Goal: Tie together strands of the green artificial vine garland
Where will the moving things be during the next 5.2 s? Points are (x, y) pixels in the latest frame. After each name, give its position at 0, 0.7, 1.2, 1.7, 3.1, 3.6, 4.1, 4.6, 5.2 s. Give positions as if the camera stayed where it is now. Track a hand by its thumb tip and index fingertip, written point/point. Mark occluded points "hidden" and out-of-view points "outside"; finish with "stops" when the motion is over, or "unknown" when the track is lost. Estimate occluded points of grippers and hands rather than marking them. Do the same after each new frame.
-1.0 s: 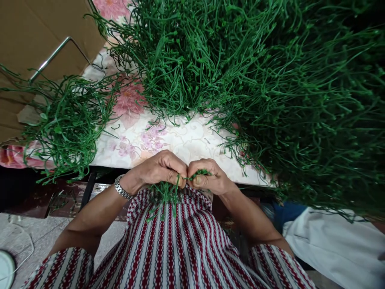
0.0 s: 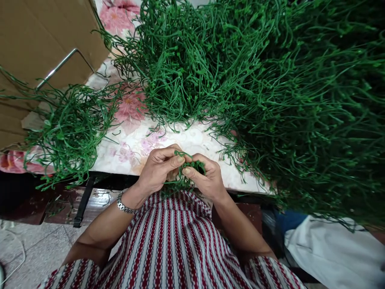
green artificial vine strands: (185, 172) (181, 168) (181, 172) (182, 174) (186, 174) (187, 165) (189, 167) (194, 178) (191, 162)
left hand: (187, 158)/(190, 159) (182, 150)/(183, 150) (184, 152)/(178, 153) (184, 152)/(178, 154) (187, 162)/(182, 157) (188, 160)/(183, 157) (191, 162)/(184, 170) (197, 173)/(180, 180) (196, 152)/(190, 157)
right hand: (183, 169)/(186, 168) (183, 161)/(181, 157) (183, 160)/(181, 156) (183, 160)/(182, 156) (188, 163)/(185, 158) (189, 158)/(186, 156) (193, 161)/(189, 159) (197, 173)/(194, 176) (222, 147)/(219, 149)

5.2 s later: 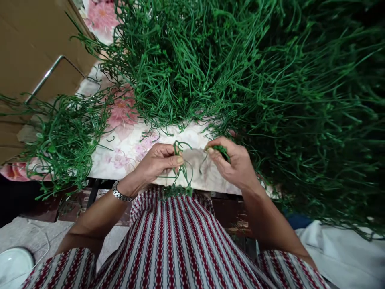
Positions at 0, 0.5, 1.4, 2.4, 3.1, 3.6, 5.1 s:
green artificial vine strands: (180, 170) (182, 163) (178, 175) (178, 172) (175, 182) (171, 170) (178, 168)
left hand: (185, 160)/(181, 165) (186, 147)/(188, 149) (177, 154)/(176, 159) (178, 147)/(179, 152) (175, 149)/(169, 161) (171, 131)/(172, 139) (179, 164)/(179, 165)
right hand: (214, 152)/(211, 154) (237, 157)/(251, 135) (185, 172)/(184, 177) (183, 167)/(182, 173) (189, 183)/(191, 192) (194, 165)/(186, 156) (202, 175)/(202, 161)

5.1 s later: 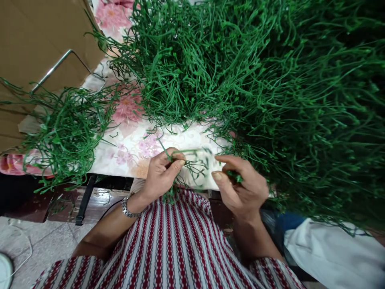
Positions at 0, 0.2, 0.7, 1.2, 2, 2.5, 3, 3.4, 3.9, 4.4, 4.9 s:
green artificial vine strands: (183, 165) (194, 172) (197, 177) (203, 181) (193, 168) (196, 169) (197, 171) (195, 170) (194, 165) (192, 168) (190, 172)
left hand: (185, 161)/(184, 161) (190, 166)/(191, 169) (191, 174)/(188, 183) (193, 173)/(197, 179) (202, 166)/(201, 169) (203, 169)/(203, 166) (197, 172)/(195, 172) (200, 171)/(195, 170) (203, 161)/(196, 161) (197, 155)/(195, 157) (198, 158)/(192, 162)
right hand: (207, 170)/(208, 157) (195, 173)/(194, 165) (203, 176)/(198, 176) (201, 172)/(203, 177) (202, 170)/(201, 172) (196, 174)/(197, 180) (198, 178)/(198, 180) (194, 179)/(193, 182) (202, 167)/(198, 174) (196, 166)/(193, 172) (200, 173)/(198, 180)

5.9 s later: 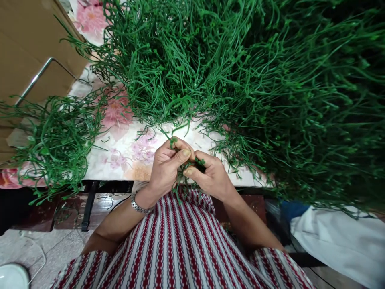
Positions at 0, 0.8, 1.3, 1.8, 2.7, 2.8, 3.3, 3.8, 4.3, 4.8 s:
green artificial vine strands: (182, 165) (180, 172) (178, 166) (181, 163) (151, 175) (174, 182) (157, 162) (159, 162) (173, 162) (174, 161)
left hand: (192, 149)/(189, 155) (184, 147)/(175, 157) (175, 137)/(168, 147) (183, 140)/(176, 149) (151, 150)/(137, 152) (159, 142)/(152, 142) (154, 134)/(148, 140) (159, 142)/(155, 147) (178, 164)/(175, 165) (178, 164)/(176, 167)
right hand: (183, 167)/(192, 170) (188, 172)/(187, 176) (209, 159)/(208, 163) (188, 167)/(189, 162) (256, 200)/(243, 203) (253, 167)/(249, 170) (245, 158)/(256, 145) (176, 172)/(176, 166) (182, 166)/(178, 162) (178, 170)/(172, 161)

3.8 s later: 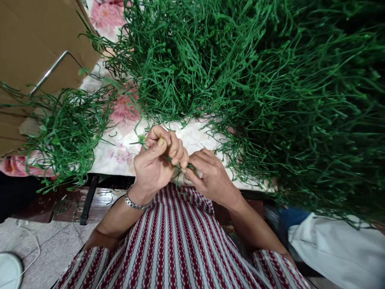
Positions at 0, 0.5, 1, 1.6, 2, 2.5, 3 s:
green artificial vine strands: (168, 159) (180, 160) (182, 159) (185, 160) (189, 177) (174, 158) (173, 157)
left hand: (173, 138)/(167, 144) (186, 162)/(182, 163) (185, 162)/(183, 165) (187, 168)/(185, 168) (186, 178)/(173, 188) (180, 161)/(172, 169) (182, 160)/(184, 161)
right hand: (182, 171)/(182, 165) (189, 165)/(185, 160) (185, 168)/(180, 159) (200, 171)/(189, 167) (195, 178)/(192, 184) (203, 164)/(196, 165) (176, 173)/(184, 174)

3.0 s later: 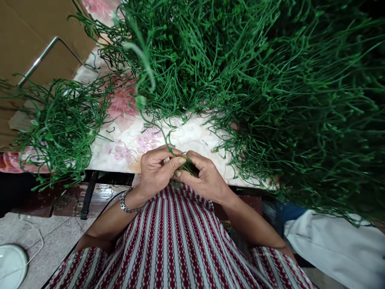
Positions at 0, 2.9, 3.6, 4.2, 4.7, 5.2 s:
tangled heap of green artificial vines: (179, 56) (179, 56) (181, 41) (170, 24) (170, 24) (178, 43)
right hand: (177, 171)/(185, 172) (252, 154)/(252, 147) (202, 67)/(192, 58) (220, 74)/(218, 69) (218, 71)/(191, 63) (132, 40)/(123, 36)

